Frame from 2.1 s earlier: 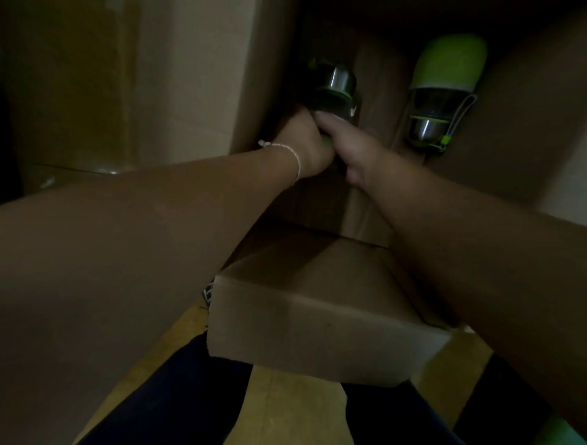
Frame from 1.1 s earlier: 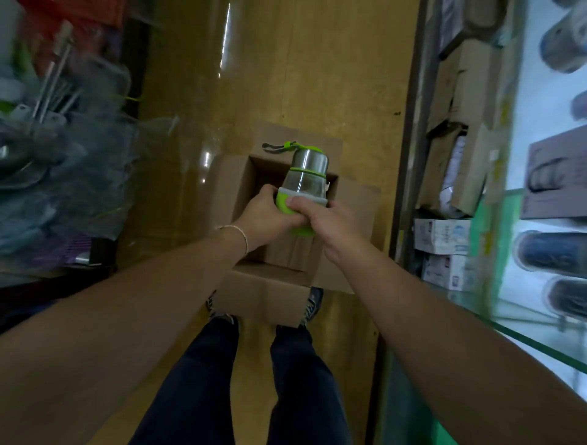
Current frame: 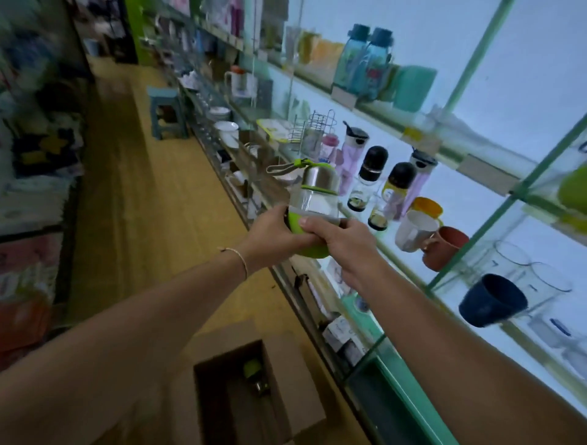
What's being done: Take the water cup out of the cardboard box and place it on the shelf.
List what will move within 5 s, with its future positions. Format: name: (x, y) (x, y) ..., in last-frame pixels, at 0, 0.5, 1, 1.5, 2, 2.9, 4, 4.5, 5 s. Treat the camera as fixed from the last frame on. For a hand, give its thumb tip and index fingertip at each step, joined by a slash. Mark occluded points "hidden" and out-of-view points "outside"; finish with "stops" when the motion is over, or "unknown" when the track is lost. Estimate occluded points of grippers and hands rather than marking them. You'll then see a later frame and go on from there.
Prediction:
green-sleeved glass bottle with steel lid: (314, 208) (576, 188) outside hidden hidden hidden hidden hidden hidden
left hand: (325, 237)/(307, 217) (580, 249)/(526, 205) outside unknown
right hand: (300, 223)/(314, 224) (548, 212)/(554, 219) outside unknown

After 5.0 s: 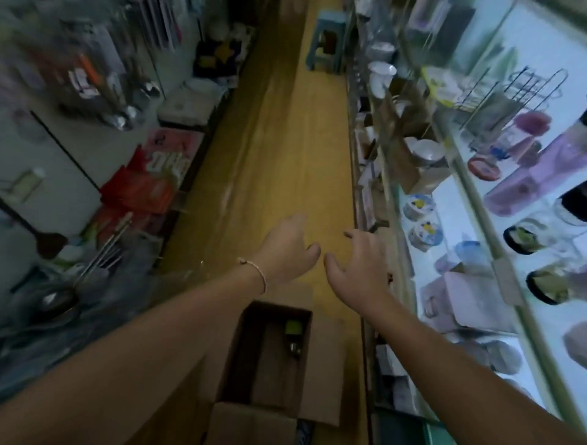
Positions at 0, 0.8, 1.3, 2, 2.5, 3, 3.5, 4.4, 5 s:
green-sleeved glass bottle with steel lid: (294, 337) (294, 337) (294, 337) (284, 349) (271, 364) (293, 338) (311, 306) (565, 332) hidden
left hand: (321, 243)/(309, 214) (280, 331)/(278, 321) (283, 336)/(296, 325) (278, 358)/(280, 339) (272, 378)/(264, 364) (298, 359)/(284, 343) (321, 335)/(312, 311) (548, 435)/(538, 332) unknown
right hand: (327, 252)/(345, 231) (281, 339)/(289, 332) (282, 345)/(282, 349) (284, 343)/(277, 349) (269, 360)/(269, 368) (288, 332)/(292, 339) (301, 301)/(312, 305) (558, 312)/(580, 336) unknown

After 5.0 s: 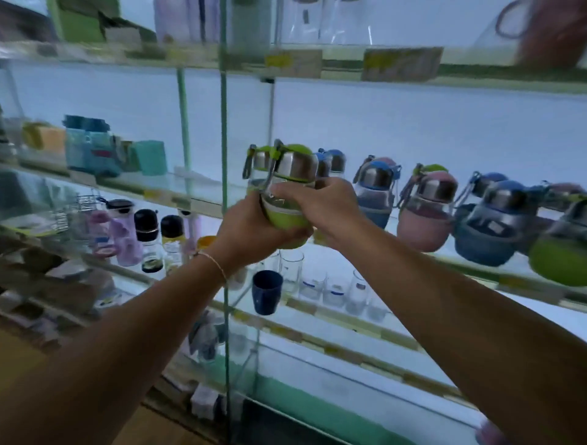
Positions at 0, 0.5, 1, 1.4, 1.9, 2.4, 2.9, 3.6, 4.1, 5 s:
green-sleeved glass bottle with steel lid: (290, 194) (499, 189) outside outside outside outside outside outside outside outside
left hand: (310, 228)/(289, 206) (528, 236)/(488, 199) outside outside outside outside outside outside outside outside
right hand: (273, 186)/(292, 190) (495, 182)/(494, 194) outside outside outside outside outside outside outside outside

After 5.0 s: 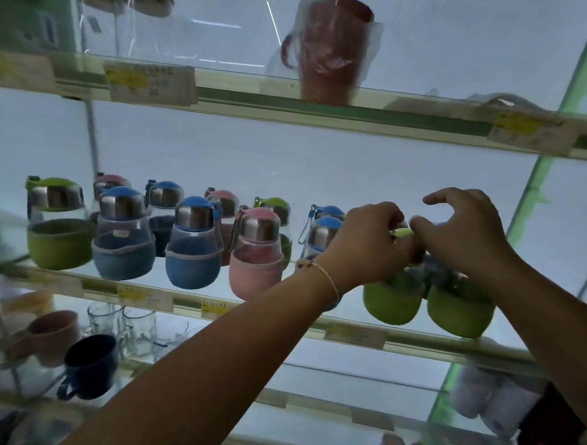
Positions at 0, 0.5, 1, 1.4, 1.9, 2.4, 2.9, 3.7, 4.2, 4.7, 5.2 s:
green-sleeved glass bottle with steel lid: (394, 283) (394, 283) (394, 283) (394, 283) (394, 283) (394, 283) (394, 283) (403, 275) (494, 292) (569, 298) (549, 282)
green-sleeved glass bottle with steel lid: (461, 292) (474, 288) (526, 291) (527, 279) (495, 270) (490, 270) (484, 265) stops
left hand: (417, 230)/(404, 214) (495, 292)/(469, 277) (559, 303)/(505, 277) (559, 290)/(521, 272) (514, 277)/(480, 259) (513, 276)/(476, 253) (515, 269)/(493, 238) (425, 290)/(393, 270) (535, 310)/(486, 279) outside/(559, 298) (578, 290)/(552, 285)
right hand: (410, 216)/(425, 197) (466, 264)/(468, 241) (524, 275)/(524, 250) (524, 264)/(523, 240) (498, 255)/(500, 232) (488, 254)/(494, 228) (488, 237)/(499, 209) (396, 256)/(391, 225) (493, 274)/(475, 237) (571, 279)/(545, 255) (546, 265)/(525, 237)

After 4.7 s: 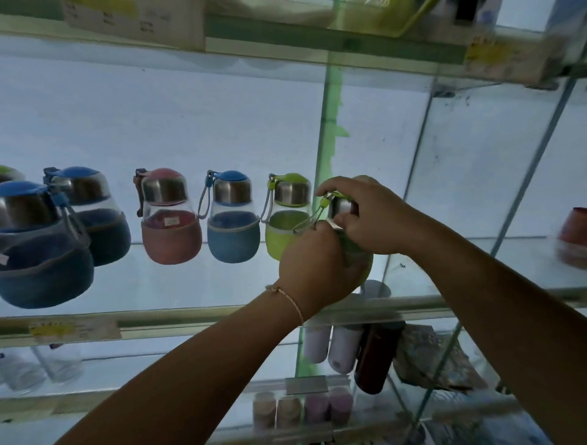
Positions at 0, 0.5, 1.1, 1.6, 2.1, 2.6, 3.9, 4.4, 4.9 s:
green-sleeved glass bottle with steel lid: (349, 237) (349, 221) (348, 219) (348, 220) (345, 219) (346, 217) hidden hidden hidden
green-sleeved glass bottle with price sticker: (7, 188) (7, 188) (7, 188) (7, 188) (7, 188) (7, 188) (7, 188) outside outside
left hand: (367, 244)/(336, 239) (361, 226)/(345, 225) (352, 231)/(339, 230) (354, 224)/(339, 234) (350, 227)/(335, 233) (348, 228)/(336, 237) outside outside outside
right hand: (340, 216)/(314, 194) (339, 204)/(321, 177) (336, 199)/(324, 170) (326, 193)/(329, 178) (322, 199)/(331, 179) (326, 202)/(343, 165) outside outside outside

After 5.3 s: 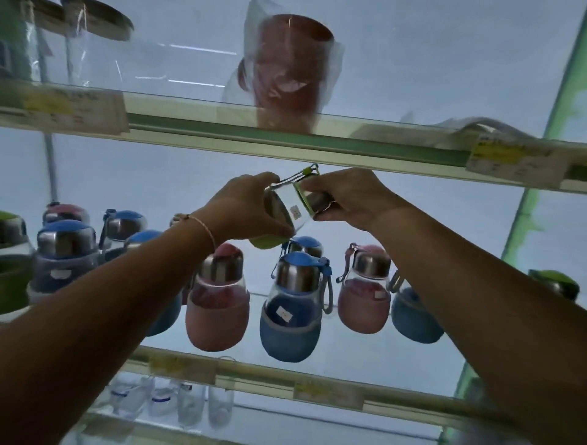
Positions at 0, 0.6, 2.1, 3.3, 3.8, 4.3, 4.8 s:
green-sleeved glass bottle with price sticker: (289, 207) (410, 220) outside outside hidden hidden hidden
left hand: (292, 231)/(281, 179) (410, 245)/(386, 178) outside/(550, 317) (559, 315)/(483, 245) (357, 237)/(325, 199) (193, 211)/(171, 177) (25, 213)/outside
right hand: (301, 187)/(307, 189) (422, 194)/(419, 190) outside (510, 252)/(505, 233) (338, 224)/(338, 208) (188, 199)/(198, 190) (3, 196)/(22, 189)

